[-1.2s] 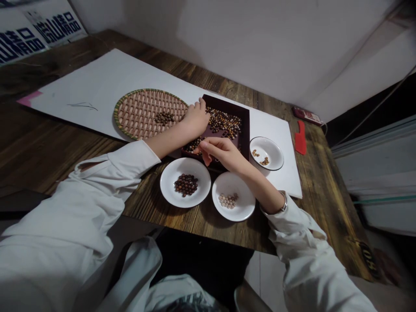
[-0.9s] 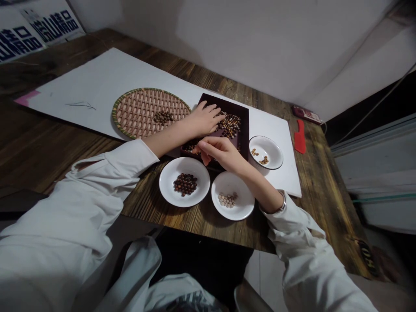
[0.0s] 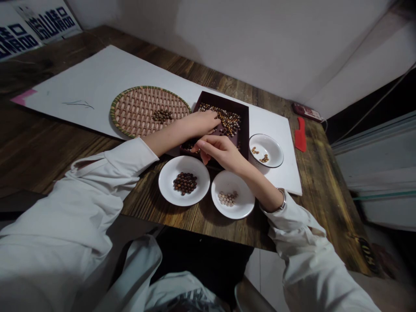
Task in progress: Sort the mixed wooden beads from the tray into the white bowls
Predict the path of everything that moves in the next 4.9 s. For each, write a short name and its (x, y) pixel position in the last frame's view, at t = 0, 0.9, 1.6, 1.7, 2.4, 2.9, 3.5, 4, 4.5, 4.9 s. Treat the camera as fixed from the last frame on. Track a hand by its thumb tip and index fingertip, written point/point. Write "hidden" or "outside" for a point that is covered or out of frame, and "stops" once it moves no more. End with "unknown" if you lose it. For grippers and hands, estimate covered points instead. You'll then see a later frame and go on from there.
right hand: (196, 140)/(193, 153) (195, 141)/(192, 154) (206, 125)/(200, 140) (208, 124)/(203, 138) (225, 129)/(222, 126) (229, 130)/(221, 125) (230, 131)/(220, 126) (231, 130)/(220, 125) (229, 131)/(222, 122) (227, 132)/(223, 121)

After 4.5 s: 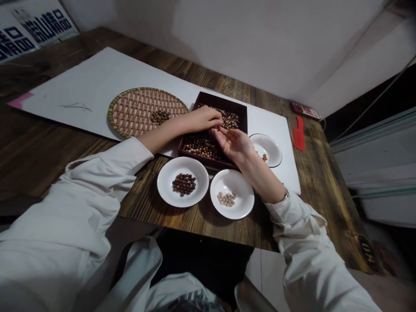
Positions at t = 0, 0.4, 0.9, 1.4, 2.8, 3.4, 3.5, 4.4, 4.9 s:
dark brown wooden beads: (218, 128) (218, 128) (218, 128) (217, 128) hidden (194, 146) (192, 150) (190, 160) (189, 159)
right hand: (227, 131)/(220, 122) (225, 132)/(221, 121) (221, 130)/(219, 120) (223, 129)/(220, 119) (206, 125)/(208, 135) (193, 145)/(196, 148) (190, 152)/(194, 152) (189, 163)/(188, 162) (190, 160)/(188, 161)

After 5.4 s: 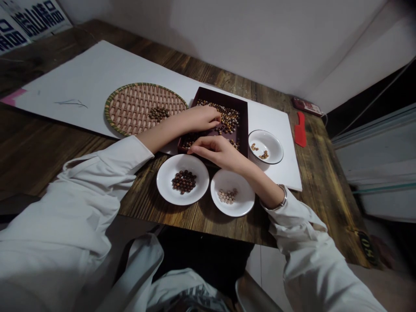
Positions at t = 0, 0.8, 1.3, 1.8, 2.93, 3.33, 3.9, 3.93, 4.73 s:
right hand: (190, 149)/(190, 157) (191, 144)/(190, 153) (192, 143)/(190, 152) (194, 140)/(192, 150) (213, 144)/(203, 132) (216, 137)/(211, 122) (224, 129)/(222, 122) (225, 128)/(222, 122) (232, 126)/(231, 122)

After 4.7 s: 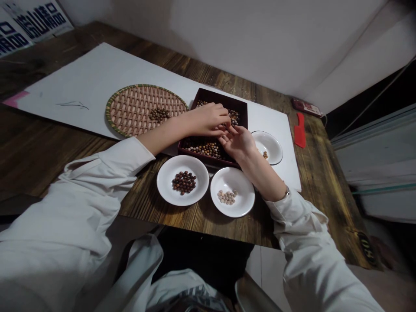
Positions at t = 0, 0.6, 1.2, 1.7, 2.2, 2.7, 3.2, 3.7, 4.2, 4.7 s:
small yellow-brown wooden beads: (228, 127) (231, 132) (229, 134) (228, 134) (228, 136) (227, 135) (227, 135) hidden hidden hidden
left hand: (225, 132)/(228, 128) (222, 134)/(227, 133) (222, 135)/(227, 133) (221, 133)/(225, 131) (220, 134)/(223, 132) (220, 130)/(224, 130) (222, 129)/(223, 131) (219, 128)/(223, 128) (215, 132)/(218, 131) (215, 131)/(216, 132)

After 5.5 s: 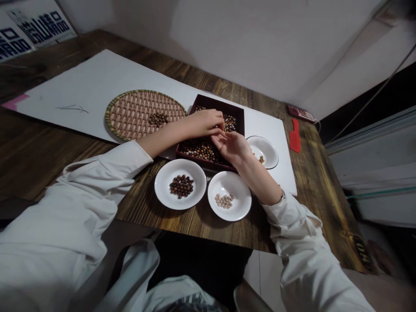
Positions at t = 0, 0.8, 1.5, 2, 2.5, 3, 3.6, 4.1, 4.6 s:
small yellow-brown wooden beads: (222, 134) (219, 133) (223, 127) (233, 131) (242, 136) (251, 140) (252, 153) hidden hidden
left hand: (221, 130)/(222, 131) (218, 126)/(226, 119) (219, 125)/(226, 122) (216, 131)/(216, 136) (216, 132)/(218, 134) (217, 132)/(218, 134) (216, 132)/(218, 134) (214, 130)/(217, 120) (213, 137)/(215, 127)
right hand: (223, 134)/(225, 127) (218, 136)/(218, 124) (225, 124)/(224, 124) (221, 124)/(218, 120) (232, 123)/(227, 118) (259, 141)/(250, 143) (253, 138)/(252, 138) (246, 140)/(246, 138) (243, 142)/(242, 139)

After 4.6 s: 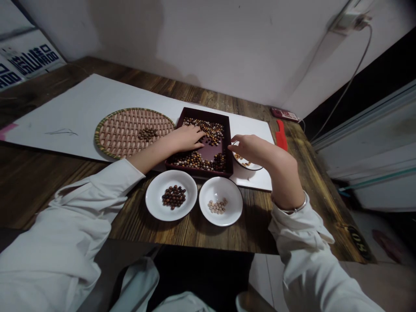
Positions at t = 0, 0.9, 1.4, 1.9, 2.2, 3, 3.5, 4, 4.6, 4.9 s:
left hand: (203, 145)/(204, 136) (199, 142)/(201, 143) (198, 143)/(201, 143) (203, 142)/(196, 147) (206, 147)/(194, 155) (200, 158)/(197, 169) (201, 156)/(196, 168) (215, 138)/(201, 165) (216, 144)/(201, 162) (206, 154)/(197, 162)
right hand: (230, 147)/(230, 145) (217, 148)/(218, 142) (196, 154)/(197, 145) (208, 153)/(201, 149) (207, 155)/(201, 156) (207, 155)/(202, 159) (207, 155)/(201, 161) unknown

